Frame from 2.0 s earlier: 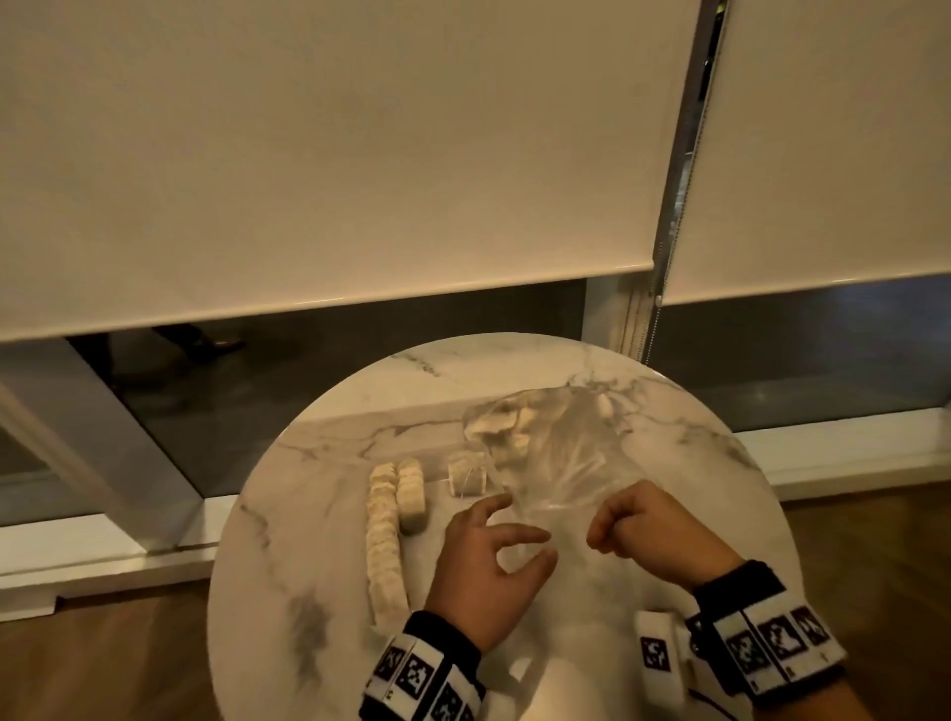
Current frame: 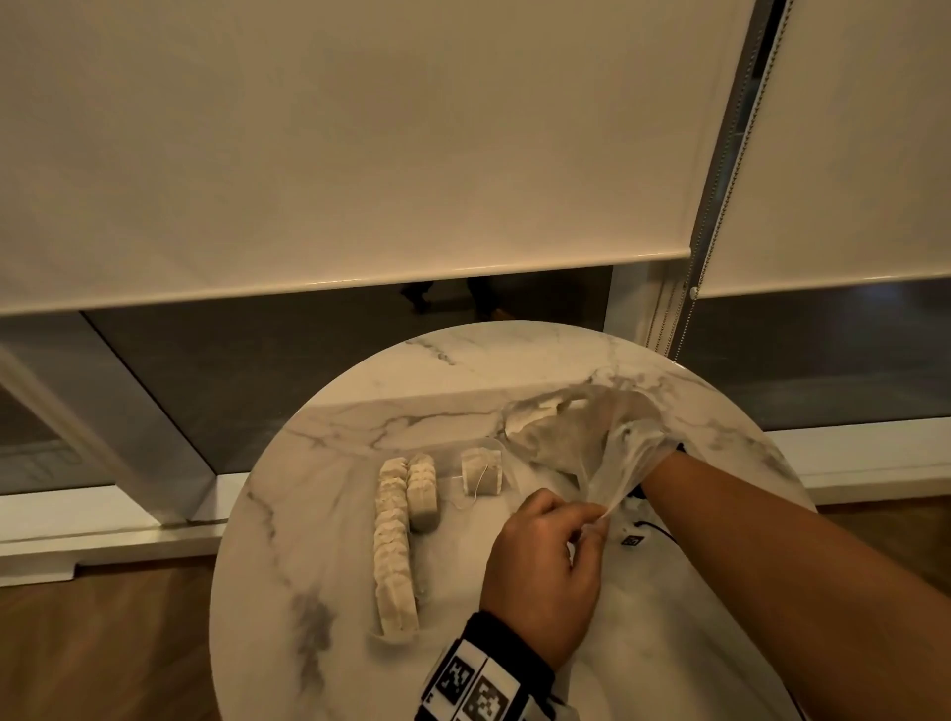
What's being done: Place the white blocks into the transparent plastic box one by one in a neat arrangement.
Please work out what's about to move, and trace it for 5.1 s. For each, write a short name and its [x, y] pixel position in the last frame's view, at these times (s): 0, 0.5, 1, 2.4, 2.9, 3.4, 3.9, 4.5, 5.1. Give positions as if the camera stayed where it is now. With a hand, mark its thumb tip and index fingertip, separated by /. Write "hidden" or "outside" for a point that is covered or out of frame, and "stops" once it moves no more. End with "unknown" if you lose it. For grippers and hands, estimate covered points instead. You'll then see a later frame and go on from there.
clear plastic bag: [582, 443] [576, 435] [595, 448] [611, 367] [570, 426] [617, 452] stops
transparent plastic box: [440, 538] [440, 538] [440, 538] [440, 538] [440, 538] [440, 538] [440, 538] [385, 525] [388, 530]
bunch of white blocks: hidden hidden [594, 462] [636, 317] [667, 478] [690, 438] [552, 490] [527, 529] [533, 524]
left hand: [609, 517]/[617, 501] [614, 516]/[619, 505] [593, 508]/[601, 488] [583, 336]/[589, 345] [580, 474]/[582, 455] [650, 550]/[656, 518] [558, 594]/[557, 558] [485, 571]/[501, 557] [538, 588]/[535, 560]

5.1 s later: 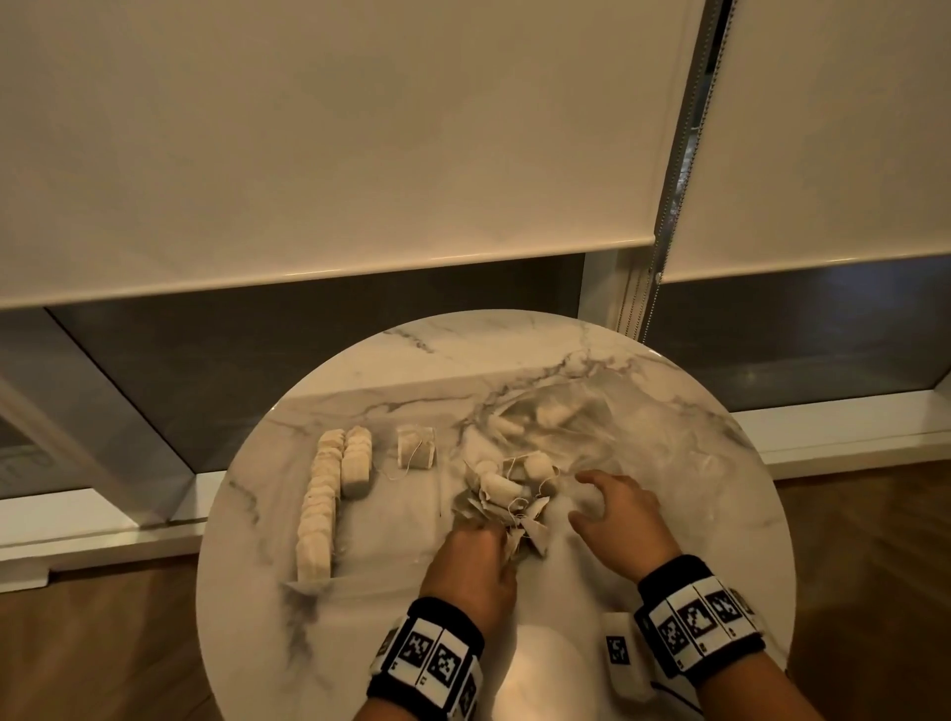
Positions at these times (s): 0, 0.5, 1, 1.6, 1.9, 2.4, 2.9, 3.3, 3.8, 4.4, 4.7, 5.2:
white block: hidden hidden [515, 477] [369, 478] [346, 491] [344, 493] [348, 494] [348, 494] [348, 494] hidden hidden hidden
white block: hidden hidden hidden hidden hidden hidden hidden hidden [501, 538] [420, 529] [341, 518] [350, 505]
left hand: [515, 554]/[512, 530] [505, 528]/[511, 527] [500, 493]/[496, 484] [294, 539]/[279, 512] [265, 557]/[271, 526] [268, 558]/[270, 526] [320, 514]/[318, 505] [495, 554]/[500, 528] [491, 532]/[498, 531] [411, 509]/[420, 507] [344, 514]/[343, 513] [344, 498]/[348, 492]
right hand: [571, 515]/[575, 475] [540, 508]/[538, 505] [521, 478]/[516, 467] [382, 465]/[381, 471] [363, 487]/[358, 478] [351, 496]/[363, 477] [472, 434]/[474, 434] [537, 558]/[522, 535] [519, 543]/[507, 514] [500, 532]/[500, 531] [473, 566]/[475, 533] [472, 599]/[461, 569]

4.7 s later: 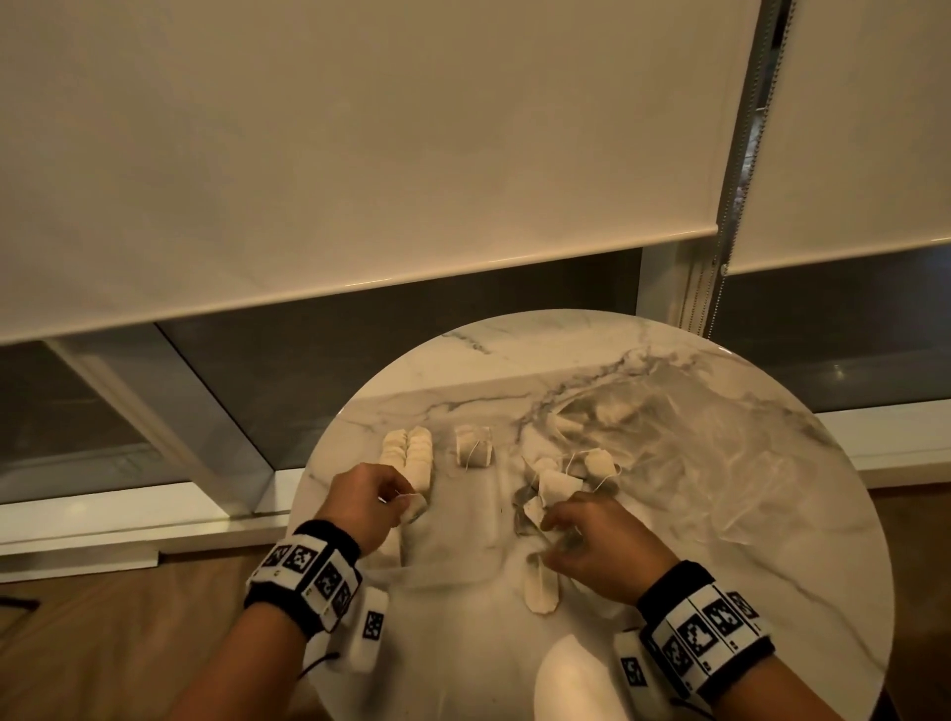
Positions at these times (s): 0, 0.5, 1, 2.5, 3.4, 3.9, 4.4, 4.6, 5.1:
white block: [541, 586] [541, 586] hidden [542, 585] [457, 513] [427, 508] stops
left hand: [414, 503]/[414, 502] [413, 489]/[417, 483] [405, 471]/[414, 470] [475, 550]/[469, 540] [407, 535]/[390, 507] [423, 558]/[392, 536] stops
right hand: [538, 557]/[538, 526] [538, 589]/[525, 560] [469, 559]/[452, 529] [564, 570]/[526, 561] [460, 500]/[459, 500] [426, 511]/[430, 498] [431, 502]/[440, 494] [438, 498]/[439, 491] [420, 480]/[435, 492]

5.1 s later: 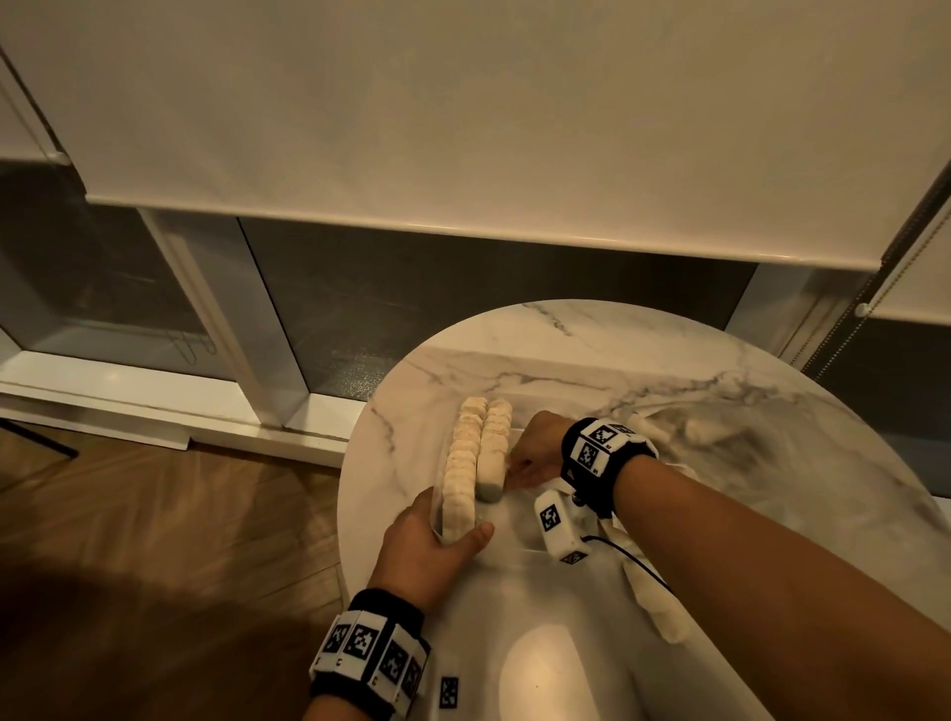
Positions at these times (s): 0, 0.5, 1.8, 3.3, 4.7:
white block: hidden hidden [640, 538] [495, 471] [490, 482]
white block: hidden hidden hidden [399, 494] [433, 481]
left hand: [490, 522]/[453, 491] [494, 514]/[441, 477] [602, 555]/[589, 522] [418, 486]/[403, 474] [442, 502]/[418, 446]
right hand: [492, 447]/[503, 463] [658, 458]/[655, 456] [633, 516]/[652, 524] [504, 480]/[502, 464] [473, 438]/[480, 448]

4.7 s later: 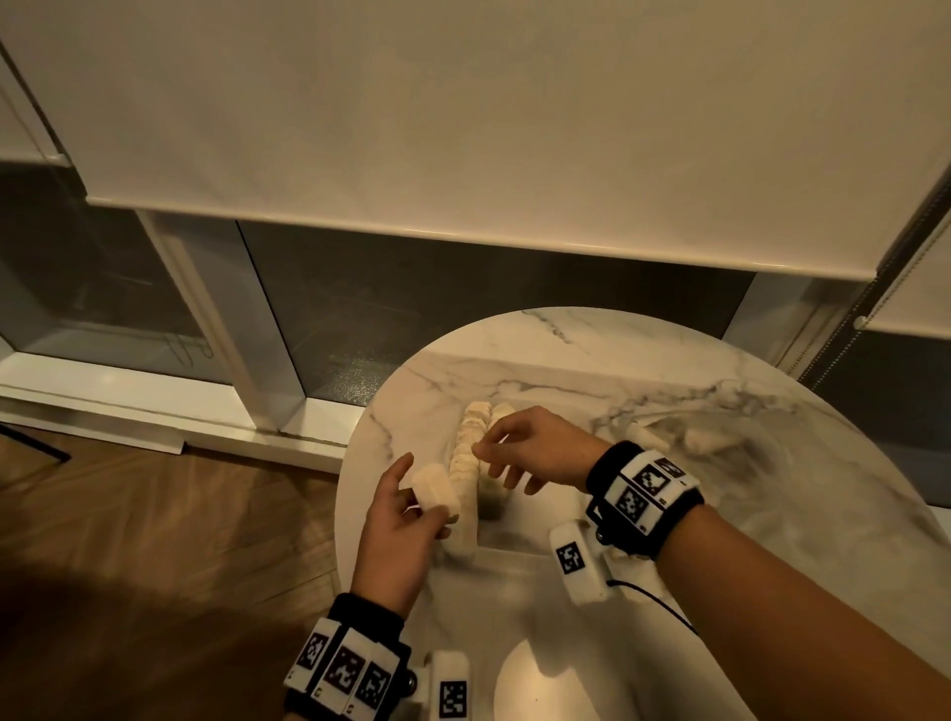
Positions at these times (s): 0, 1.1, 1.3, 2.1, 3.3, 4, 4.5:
white block: [434, 489] [497, 504] [496, 503] [490, 504] hidden [504, 508] [504, 508]
left hand: [442, 510]/[418, 454] [453, 521]/[439, 484] [453, 522]/[439, 485] [452, 523]/[440, 487] [544, 530]/[532, 539] [665, 628]/[647, 623] [657, 587]/[672, 574]
right hand: [475, 447]/[481, 456] [510, 503]/[504, 495] [482, 479]/[501, 488] [509, 505]/[511, 491] [696, 489]/[692, 487] [666, 606]/[647, 571] [651, 594]/[642, 571]

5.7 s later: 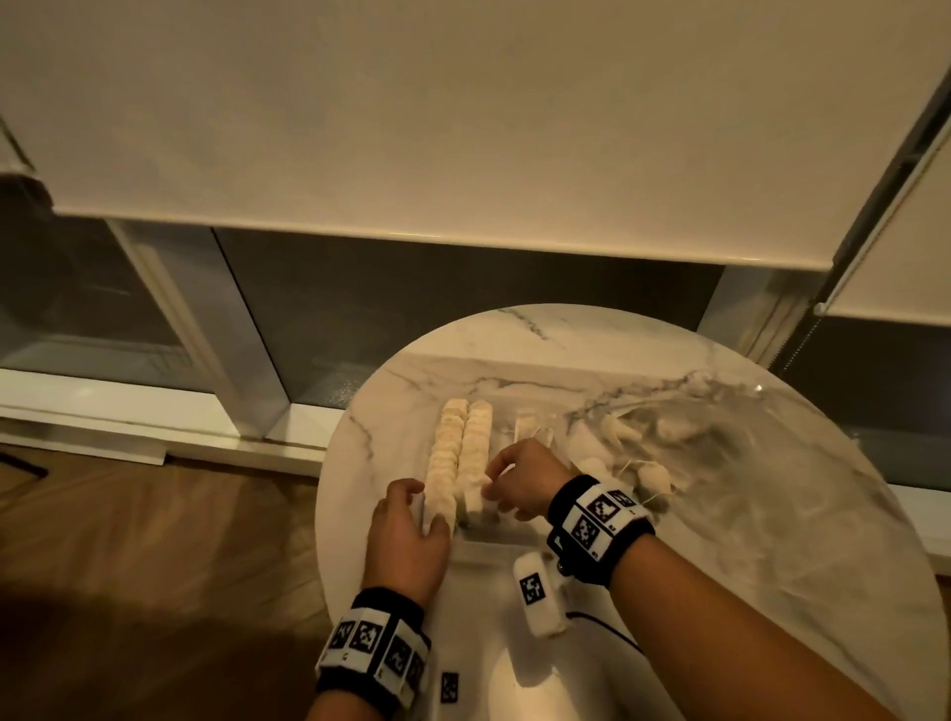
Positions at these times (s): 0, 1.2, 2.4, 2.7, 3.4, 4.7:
white block: [474, 498] [468, 504] [456, 509] stops
white block: [617, 499] [617, 499] [617, 499] [614, 497] [611, 493] [506, 441]
left hand: [441, 514]/[423, 482] [483, 525]/[466, 540] [568, 541]/[556, 531] [567, 557]/[557, 539] [547, 536]/[545, 538] [537, 553]/[528, 555]
right hand: [484, 491]/[487, 485] [473, 506]/[475, 497] [656, 528]/[650, 516] [623, 521]/[609, 498] [625, 501]/[612, 500] [521, 424]/[518, 415]

